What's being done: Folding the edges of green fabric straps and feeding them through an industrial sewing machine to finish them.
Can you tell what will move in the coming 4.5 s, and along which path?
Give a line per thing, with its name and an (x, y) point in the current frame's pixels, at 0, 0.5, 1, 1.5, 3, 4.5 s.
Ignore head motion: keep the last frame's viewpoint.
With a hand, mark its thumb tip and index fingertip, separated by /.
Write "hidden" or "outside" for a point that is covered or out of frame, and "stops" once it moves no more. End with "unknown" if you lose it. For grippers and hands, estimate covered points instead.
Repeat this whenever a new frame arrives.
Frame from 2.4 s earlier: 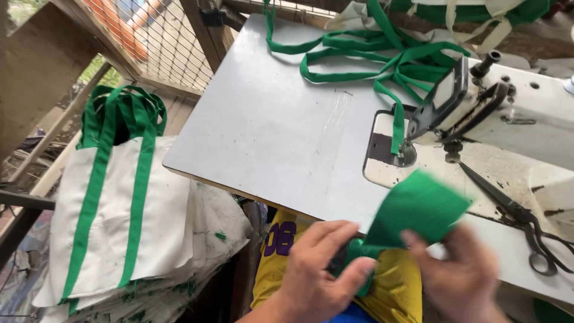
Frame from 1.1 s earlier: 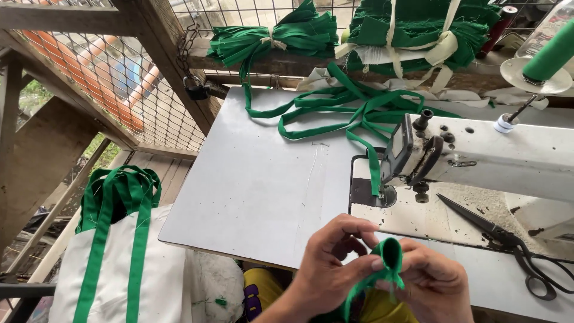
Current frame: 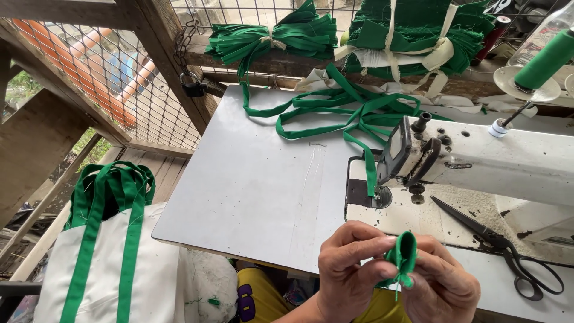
green fabric strap: (401, 265) (397, 273) (402, 285) (409, 280) (380, 272) (370, 270)
left hand: (390, 267)/(390, 241) (396, 251)/(400, 242) (405, 265)/(405, 253) (414, 269)/(409, 259) (381, 238)/(377, 251) (391, 269)/(389, 258)
right hand: (403, 277)/(402, 253) (421, 268)/(410, 254) (414, 288)/(419, 263) (419, 286)/(424, 267) (390, 231)/(399, 240) (388, 270)/(384, 263)

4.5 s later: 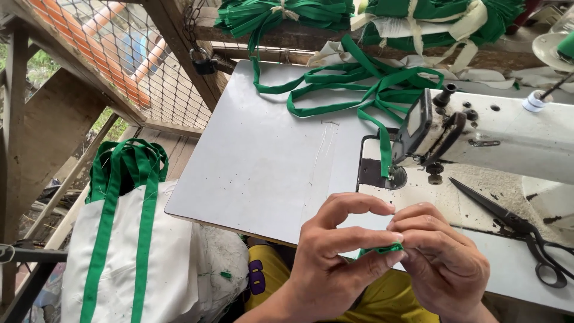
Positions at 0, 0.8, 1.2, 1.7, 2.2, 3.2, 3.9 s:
green fabric strap: (378, 252) (366, 269) (376, 268) (369, 261) (362, 257) (359, 260) (362, 253)
left hand: (401, 252)/(399, 240) (374, 218)/(377, 216) (378, 222)/(384, 219) (362, 212)/(363, 209) (354, 210)/(354, 205) (367, 205)/(369, 201) (364, 202)/(364, 198)
right hand: (398, 253)/(394, 245) (357, 261)/(360, 267) (389, 257)/(380, 247) (368, 244)/(386, 247) (357, 245)/(368, 238) (360, 243)/(359, 240) (364, 242)/(359, 233)

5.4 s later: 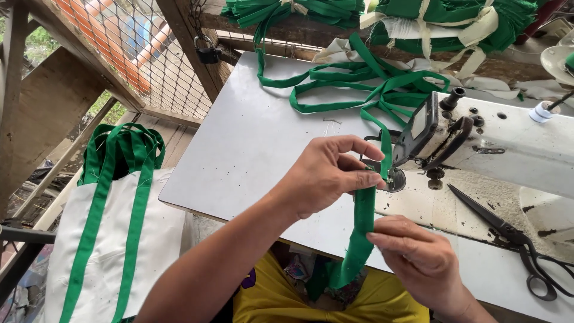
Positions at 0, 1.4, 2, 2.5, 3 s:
green fabric strap: (361, 240) (381, 250) (384, 245) stops
left hand: (380, 177)/(383, 161) (393, 202)/(392, 197) (388, 199)/(388, 201) (395, 193)/(389, 189) (391, 191)/(388, 185)
right hand: (379, 243)/(368, 240) (398, 236)/(386, 231) (399, 235)/(387, 229) (391, 224)/(386, 217) (390, 216)/(389, 212)

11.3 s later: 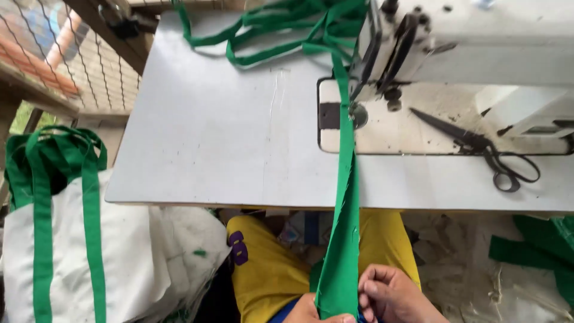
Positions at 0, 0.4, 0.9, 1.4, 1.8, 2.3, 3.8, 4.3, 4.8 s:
green fabric strap: hidden (346, 257) (348, 258) (348, 257) (347, 256) (346, 255) (340, 252) (342, 236) (344, 223)
right hand: (365, 284)/(365, 289) (361, 291)/(346, 292) (352, 292)/(363, 301) (353, 296)/(355, 304) (353, 293)/(358, 302) (349, 296)/(354, 301) (354, 295)/(344, 280) unknown

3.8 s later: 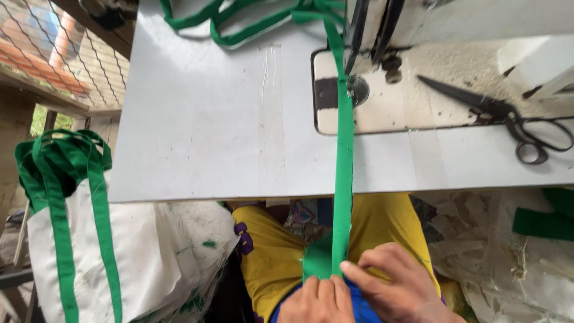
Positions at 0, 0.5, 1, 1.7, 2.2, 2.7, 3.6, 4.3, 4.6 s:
green fabric strap: (341, 238) (345, 219) (349, 205) (358, 225) (360, 229) (363, 234) (358, 242) (362, 218) (358, 211)

